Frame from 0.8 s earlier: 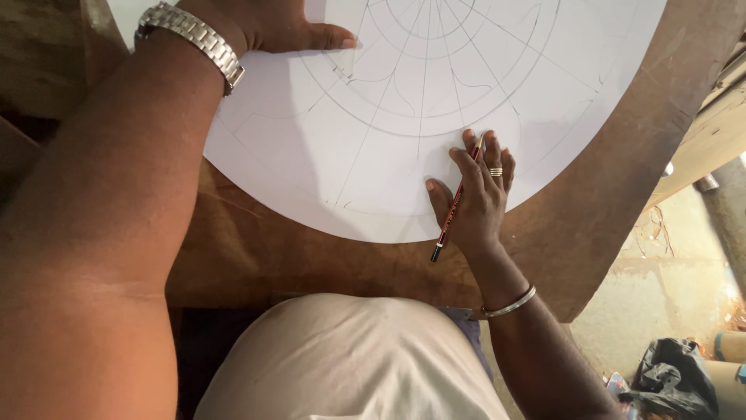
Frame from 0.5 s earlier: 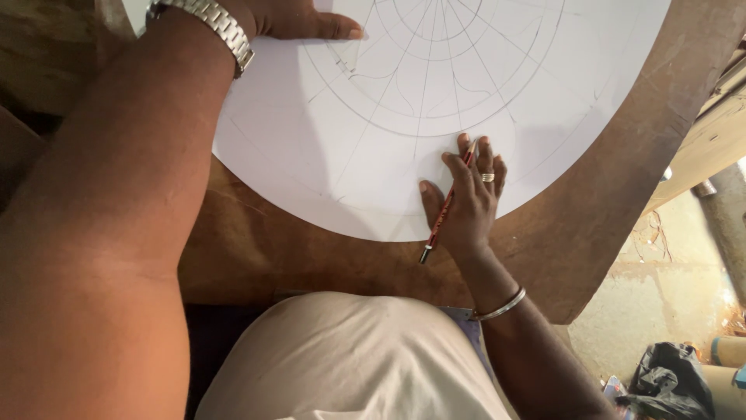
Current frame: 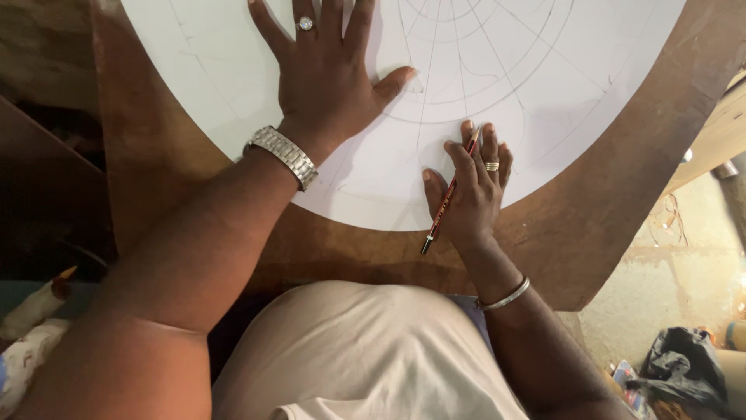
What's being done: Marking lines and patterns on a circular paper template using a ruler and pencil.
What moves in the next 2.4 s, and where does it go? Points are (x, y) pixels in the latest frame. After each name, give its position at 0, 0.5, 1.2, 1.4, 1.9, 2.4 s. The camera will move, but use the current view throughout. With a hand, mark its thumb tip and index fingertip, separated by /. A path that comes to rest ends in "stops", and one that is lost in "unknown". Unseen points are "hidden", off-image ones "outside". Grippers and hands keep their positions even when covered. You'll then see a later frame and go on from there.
red and black pencil: (451, 191) (450, 192) (483, 153) (483, 149) (478, 154) (478, 154)
clear plastic set square ruler: (332, 65) (329, 81) stops
left hand: (402, 72)/outside (408, 85)/outside (403, 87)/outside (405, 84)/outside (404, 84)/(361, 5) (404, 83)/(356, 9)
right hand: (429, 169)/(449, 149) (429, 170)/(448, 150) (456, 113)/(451, 92) (452, 108)/(441, 94) (443, 117)/(443, 113) (444, 118)/(442, 116)

